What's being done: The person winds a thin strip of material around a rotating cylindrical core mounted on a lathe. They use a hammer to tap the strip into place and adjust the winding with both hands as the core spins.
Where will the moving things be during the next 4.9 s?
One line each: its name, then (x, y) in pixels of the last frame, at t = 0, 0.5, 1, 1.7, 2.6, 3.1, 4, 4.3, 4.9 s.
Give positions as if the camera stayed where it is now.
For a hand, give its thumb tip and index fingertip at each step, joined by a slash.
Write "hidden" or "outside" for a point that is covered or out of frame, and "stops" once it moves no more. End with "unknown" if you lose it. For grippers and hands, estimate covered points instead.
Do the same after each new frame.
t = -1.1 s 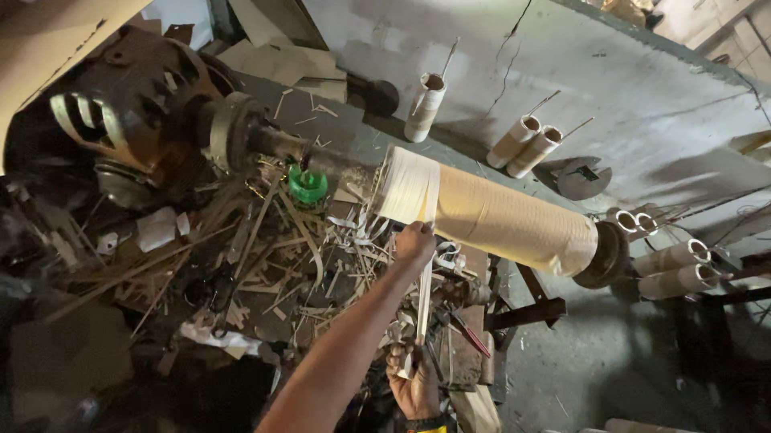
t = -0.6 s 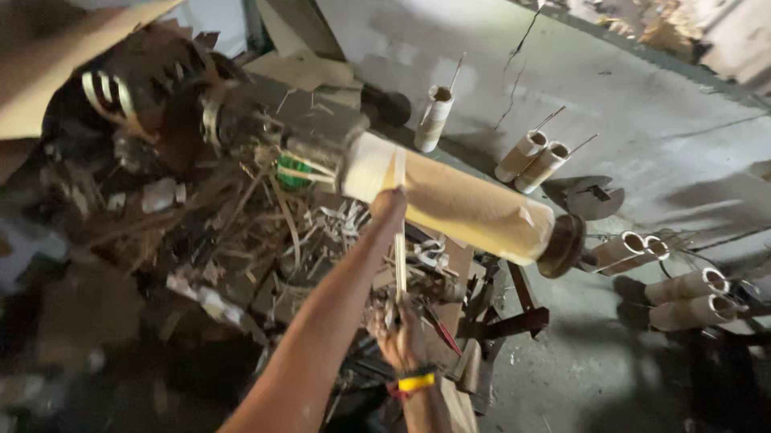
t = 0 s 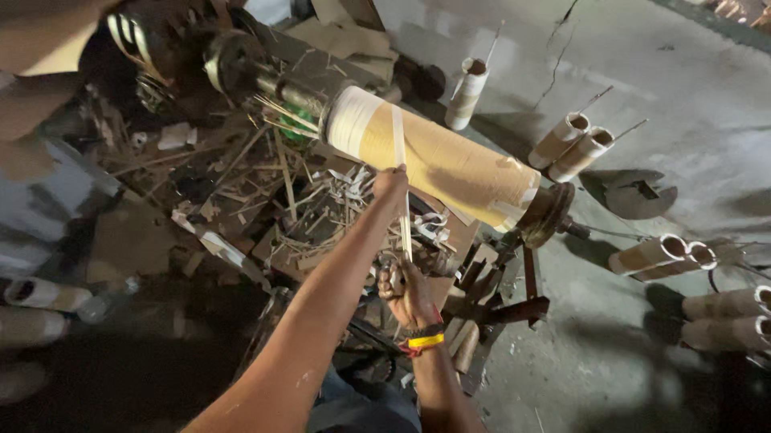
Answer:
white cloth tape strip: (406, 235) (438, 256) (461, 277) (477, 253) (496, 264) (471, 257) (469, 247) (472, 247) (476, 250)
metal-headed hammer: hidden (357, 235) (357, 235) (357, 235) (362, 238) (347, 257) (441, 106) (443, 108) (356, 232)
left hand: (409, 156)/(409, 171) (438, 183)/(441, 190) (466, 193)/(470, 202) (443, 233)/(440, 237) (379, 278)/(370, 280) (362, 266)/(355, 272) (443, 113)/(433, 104) (420, 122)/(411, 119) (356, 237)/(350, 237)
right hand: (402, 259)/(395, 270) (438, 277)/(428, 284) (457, 307)/(447, 320) (467, 289)/(455, 297) (483, 293)/(468, 303) (463, 279)/(446, 288) (461, 269)/(447, 280) (462, 270)/(449, 279) (472, 273)/(456, 281)

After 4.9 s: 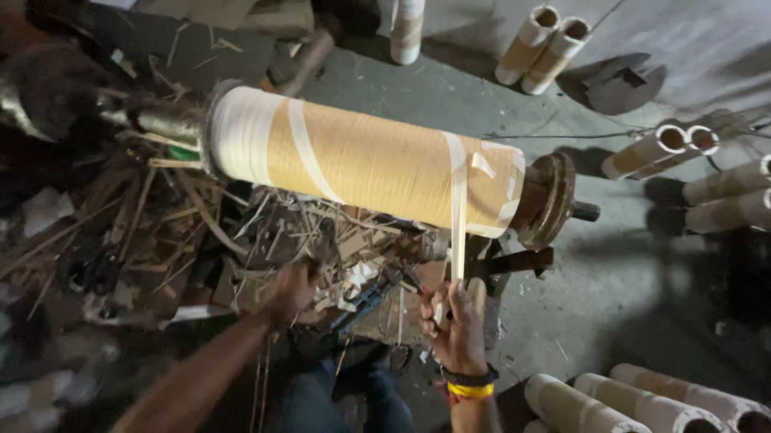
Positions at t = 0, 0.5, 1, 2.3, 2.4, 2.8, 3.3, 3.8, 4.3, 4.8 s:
white cloth tape strip: (458, 253) (461, 264) (455, 264) (476, 276) (482, 271) (470, 266) (458, 285) (484, 281) (482, 276) (471, 293)
metal-headed hammer: (313, 257) (336, 278) (336, 278) (336, 278) (336, 278) (336, 278) (336, 278) (334, 268) (321, 259) (274, 283)
left hand: (318, 256)/(311, 255) (387, 249)/(394, 258) (448, 191)/(456, 205) (484, 198)/(482, 217) (484, 200)/(485, 213) (482, 211)/(466, 210) (469, 232)/(456, 249) (368, 276)/(360, 274) (336, 273)/(322, 268) (303, 279)/(296, 275)
right hand: (460, 283)/(444, 298) (468, 290)/(451, 308) (458, 299)/(446, 315) (476, 308)/(468, 321) (484, 306)/(474, 317) (467, 288)/(458, 291) (458, 304)/(440, 312) (477, 315)/(465, 327) (472, 319)/(453, 316) (474, 331)/(455, 341)

